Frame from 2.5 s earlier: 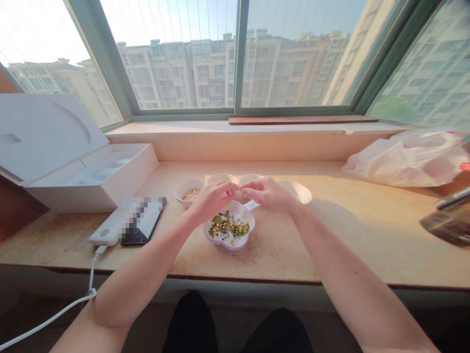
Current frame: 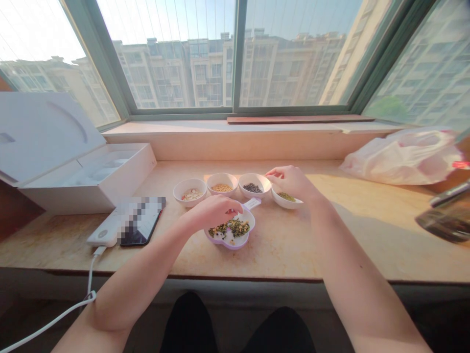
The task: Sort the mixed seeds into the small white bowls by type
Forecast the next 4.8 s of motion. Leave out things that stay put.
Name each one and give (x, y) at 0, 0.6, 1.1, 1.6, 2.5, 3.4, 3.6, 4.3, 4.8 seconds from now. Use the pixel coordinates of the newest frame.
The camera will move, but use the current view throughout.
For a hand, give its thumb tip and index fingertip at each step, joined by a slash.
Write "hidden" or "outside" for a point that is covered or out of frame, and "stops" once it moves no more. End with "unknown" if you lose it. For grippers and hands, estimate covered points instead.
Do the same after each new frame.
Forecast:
pinch of small seeds: (236, 212) (240, 194) (243, 191) (278, 174) hidden hidden hidden hidden hidden
pinch of small seeds: hidden hidden hidden hidden (233, 218) (238, 195) (236, 194) (274, 181) hidden
left hand: (233, 212)/(242, 217) (236, 196)/(238, 198) (228, 224)/(228, 225) (225, 220)/(234, 227) (227, 217)/(245, 221) (234, 194)/(238, 195) (234, 192)/(238, 194) unknown
right hand: (267, 178)/(265, 181) (234, 197)/(238, 206) (243, 191)/(242, 193) (280, 176)/(278, 178) (283, 187)/(282, 188) (236, 198)/(239, 205) (235, 196)/(237, 203) (277, 183)/(274, 183) (285, 187)/(280, 186)

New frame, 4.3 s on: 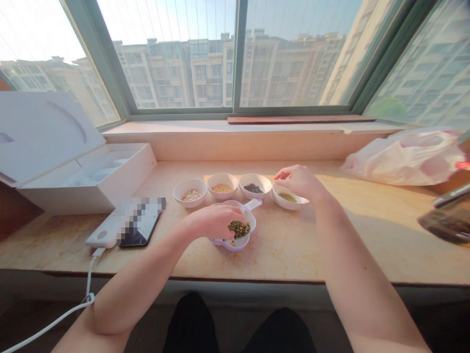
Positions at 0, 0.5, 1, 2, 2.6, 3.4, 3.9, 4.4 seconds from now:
pinch of small seeds: hidden hidden (236, 218) (240, 194) (279, 188) hidden hidden hidden
pinch of small seeds: hidden hidden hidden hidden hidden hidden (239, 210) (241, 198)
right hand: (278, 183)/(275, 183) (287, 188)/(281, 186) (280, 182)/(276, 181) (239, 195)/(242, 202) (281, 186)/(280, 189) (284, 191)/(281, 191) (276, 181)/(271, 181) (240, 201)/(243, 208)

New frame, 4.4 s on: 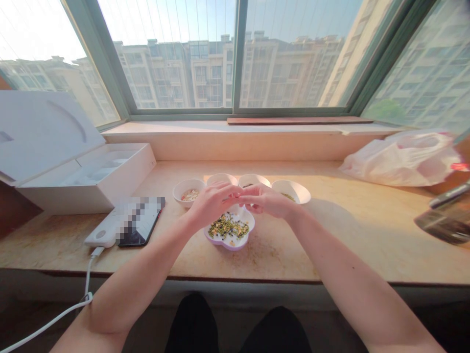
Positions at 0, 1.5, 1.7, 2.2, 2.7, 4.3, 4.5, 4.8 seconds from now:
pinch of small seeds: (239, 198) (265, 177) (275, 178) hidden hidden hidden hidden hidden
pinch of small seeds: hidden hidden hidden hidden (234, 206) (261, 178) (276, 179) hidden
left hand: (239, 199)/(241, 197) (225, 223)/(236, 228) (225, 222)/(234, 231) (227, 221)/(234, 230) (232, 206)/(241, 207) unknown
right hand: (239, 202)/(241, 208) (264, 177)/(264, 179) (275, 179)/(275, 182) (281, 195)/(281, 196) (249, 189)/(247, 191) (262, 180)/(259, 183) (279, 181)/(274, 183) (281, 192)/(279, 192)

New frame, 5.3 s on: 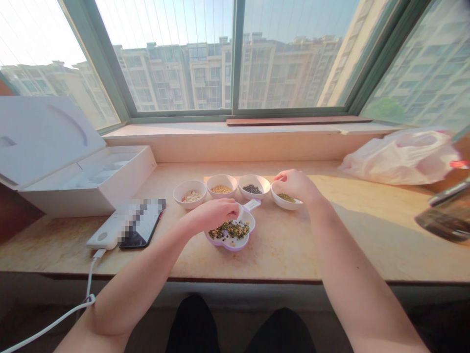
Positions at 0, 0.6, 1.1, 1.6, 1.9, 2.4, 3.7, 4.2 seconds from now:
pinch of small seeds: (236, 215) (236, 195) (238, 193) (241, 193) (245, 188) (270, 176) hidden hidden
left hand: (235, 215)/(233, 221) (235, 195)/(236, 199) (232, 196)/(239, 196) (231, 230)/(239, 228) (233, 229)/(241, 232) (230, 224)/(238, 231) (233, 205)/(251, 198) (218, 185)/(227, 177)
right hand: (275, 185)/(273, 184) (237, 195)/(242, 207) (237, 192)/(239, 200) (242, 195)/(237, 196) (247, 190)/(241, 191) (271, 177)/(270, 178) (249, 192)/(244, 192) (226, 221)/(225, 218)

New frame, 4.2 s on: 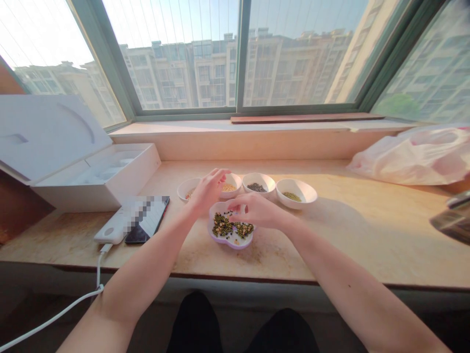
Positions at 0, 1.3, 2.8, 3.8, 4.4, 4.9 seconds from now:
black beans: hidden hidden (238, 223) (242, 196) (253, 183) hidden
left hand: (222, 183)/(231, 175) (224, 183)/(229, 183) (233, 221)/(239, 231) (239, 199)/(242, 197) (241, 238)/(249, 228) (238, 224)/(243, 233)
right hand: (229, 219)/(229, 216) (224, 212)/(224, 214) (252, 185)/(248, 186) (235, 197)/(239, 207) (255, 183)/(249, 185) (251, 185)/(247, 186)

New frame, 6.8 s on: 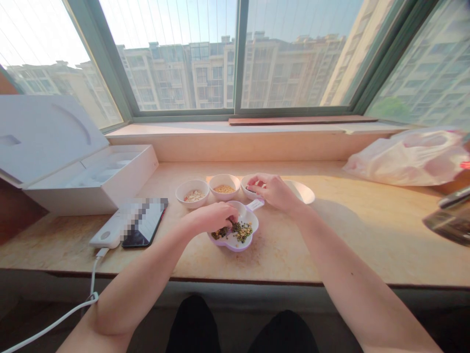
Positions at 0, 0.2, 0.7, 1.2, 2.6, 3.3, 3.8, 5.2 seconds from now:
pinch of small seeds: (248, 186) (255, 181) (256, 191) (290, 189) hidden hidden hidden hidden
pinch of small seeds: hidden hidden hidden (243, 212) (236, 195) (269, 176) (283, 192) hidden
pinch of small seeds: hidden hidden hidden hidden hidden hidden (236, 225) (240, 195)
left hand: (230, 224)/(234, 229) (232, 224)/(233, 231) (235, 221)/(230, 228) (244, 214)/(245, 219) (230, 201)/(232, 208) (237, 232)/(239, 228) (237, 226)/(237, 230) (235, 200)/(237, 206)
right hand: (248, 187)/(247, 189) (254, 181)/(255, 183) (252, 184)/(260, 199) (287, 189)/(291, 192) (239, 195)/(239, 195) (267, 176)/(270, 177) (284, 196)/(288, 199) (240, 186)/(240, 196)

